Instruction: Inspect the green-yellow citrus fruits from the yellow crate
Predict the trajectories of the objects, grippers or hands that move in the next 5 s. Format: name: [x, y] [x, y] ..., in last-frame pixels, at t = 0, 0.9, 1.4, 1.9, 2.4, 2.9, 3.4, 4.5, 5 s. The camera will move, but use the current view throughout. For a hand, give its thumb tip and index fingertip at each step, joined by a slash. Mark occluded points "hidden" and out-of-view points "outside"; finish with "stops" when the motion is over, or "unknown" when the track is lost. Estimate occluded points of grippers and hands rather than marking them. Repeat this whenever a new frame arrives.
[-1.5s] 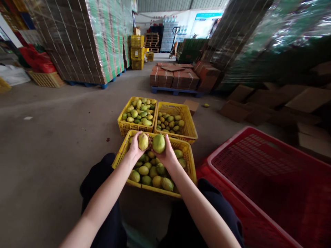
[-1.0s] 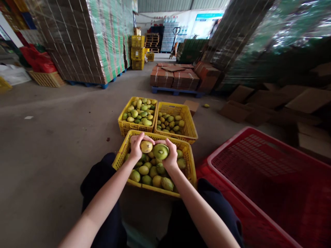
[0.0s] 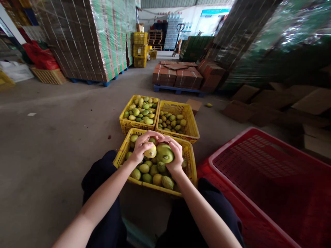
small yellow citrus fruit: [151, 150] [149, 141] [148, 141] [145, 143] [144, 143] [147, 162] hidden hidden hidden
round light green citrus fruit: [163, 149] [161, 145] [159, 146] [158, 150] [161, 145] [170, 143] [170, 142] [177, 120] hidden
left hand: [153, 142]/[160, 139] [148, 132]/[151, 132] [144, 133]/[149, 132] [142, 126]/[147, 134] [140, 129]/[145, 133] [148, 153]/[150, 155] [124, 114]/[126, 118] [139, 156]/[136, 153] [136, 167]/[134, 166]

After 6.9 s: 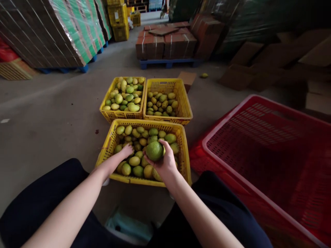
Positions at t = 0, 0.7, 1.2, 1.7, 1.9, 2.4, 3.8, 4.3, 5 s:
round dark green citrus fruit: [154, 151] [150, 148] [142, 134] [156, 134] [153, 130] [140, 134] [153, 135] stops
elongated yellow-green citrus fruit: hidden [135, 132] [121, 130] [129, 128] [128, 128] [123, 132] [126, 129] [127, 129] [123, 129]
left hand: [130, 157]/[134, 154] [136, 141]/[134, 128] [125, 138]/[124, 129] [143, 144]/[136, 117] [141, 142]/[135, 116] [128, 137]/[125, 118] [122, 119]/[132, 115] [121, 116]/[132, 114] [119, 117]/[129, 112]
right hand: [159, 140]/[155, 142] [149, 142]/[151, 141] [132, 139]/[145, 123] [147, 140]/[157, 119] [150, 136]/[150, 118] [141, 140]/[136, 123] [157, 119]/[154, 123] [155, 119]/[150, 122] [154, 122]/[149, 125]

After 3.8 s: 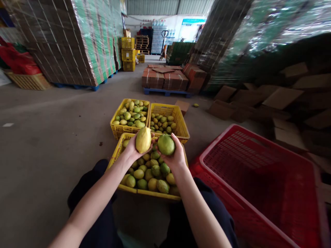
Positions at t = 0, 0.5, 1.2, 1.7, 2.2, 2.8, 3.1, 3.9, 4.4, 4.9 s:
round dark green citrus fruit: [166, 145] [161, 145] [162, 146] [153, 141] [143, 137] [141, 143] [143, 148] [142, 143] hidden hidden
elongated yellow-green citrus fruit: [143, 140] [144, 139] [142, 139] [148, 144] [145, 151] [157, 147] [158, 149] [157, 147] [158, 144] [158, 147]
left hand: [141, 131]/[149, 129] [141, 129]/[149, 129] [139, 129]/[147, 127] [143, 132]/[150, 133] [137, 125]/[145, 130] [135, 127]/[141, 135] [134, 133]/[141, 141] [135, 131]/[146, 136] unknown
right hand: [170, 133]/[167, 136] [166, 134]/[162, 136] [165, 136]/[161, 138] [147, 143]/[151, 134] [141, 156]/[145, 141] [149, 151]/[158, 140] [150, 152]/[155, 139] [146, 152]/[158, 136] [151, 141]/[158, 134] [155, 138]/[157, 134]

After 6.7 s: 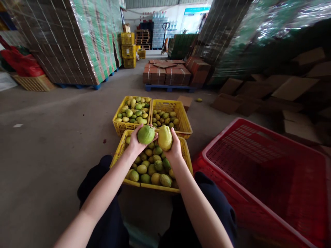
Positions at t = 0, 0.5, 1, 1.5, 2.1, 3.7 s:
round dark green citrus fruit: [146, 135] [148, 136] [146, 134] [143, 136] [145, 137] [130, 137]
left hand: [144, 125]/[149, 123] [144, 128]/[149, 127] [142, 128]/[150, 126] [138, 130]/[141, 123] [139, 132]/[143, 125] [125, 132]/[126, 129]

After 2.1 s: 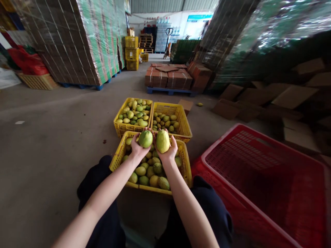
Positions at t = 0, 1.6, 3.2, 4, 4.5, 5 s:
round dark green citrus fruit: [145, 139] [131, 139] hidden hidden hidden hidden
large bumpy green citrus fruit: hidden hidden [158, 164] [180, 141] [197, 148] [195, 145]
left hand: [140, 133]/[144, 127] [126, 133]/[127, 130] [164, 171]/[161, 165] [185, 141]/[182, 125] [177, 166]/[176, 162] [174, 164]/[172, 158]
right hand: [170, 136]/[165, 128] [143, 130]/[143, 128] [186, 137]/[185, 133] [189, 132]/[179, 135] [200, 138]/[195, 140] [200, 134]/[194, 137]

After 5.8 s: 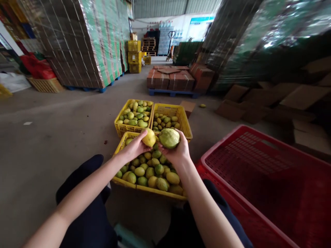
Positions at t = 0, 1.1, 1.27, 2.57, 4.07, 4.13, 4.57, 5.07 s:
large bumpy green citrus fruit: [169, 138] [159, 131] [159, 132] [158, 131] [150, 141] [150, 142] [147, 146] [151, 141]
smooth yellow citrus fruit: [149, 138] [141, 131] [145, 133] [142, 129] [138, 141] [138, 142] [136, 140] [134, 138]
left hand: [148, 128]/[153, 136] [143, 135]/[143, 127] [148, 138]/[146, 126] [146, 136]/[139, 124] [135, 130]/[139, 132] [135, 130]/[137, 134] [133, 132]/[136, 133] [130, 128]/[132, 129]
right hand: [173, 128]/[166, 131] [152, 142]/[162, 123] [152, 139]/[161, 123] [152, 138]/[162, 127] [155, 132]/[152, 134] [156, 132]/[152, 136] [148, 133]/[146, 137] [152, 131]/[152, 133]

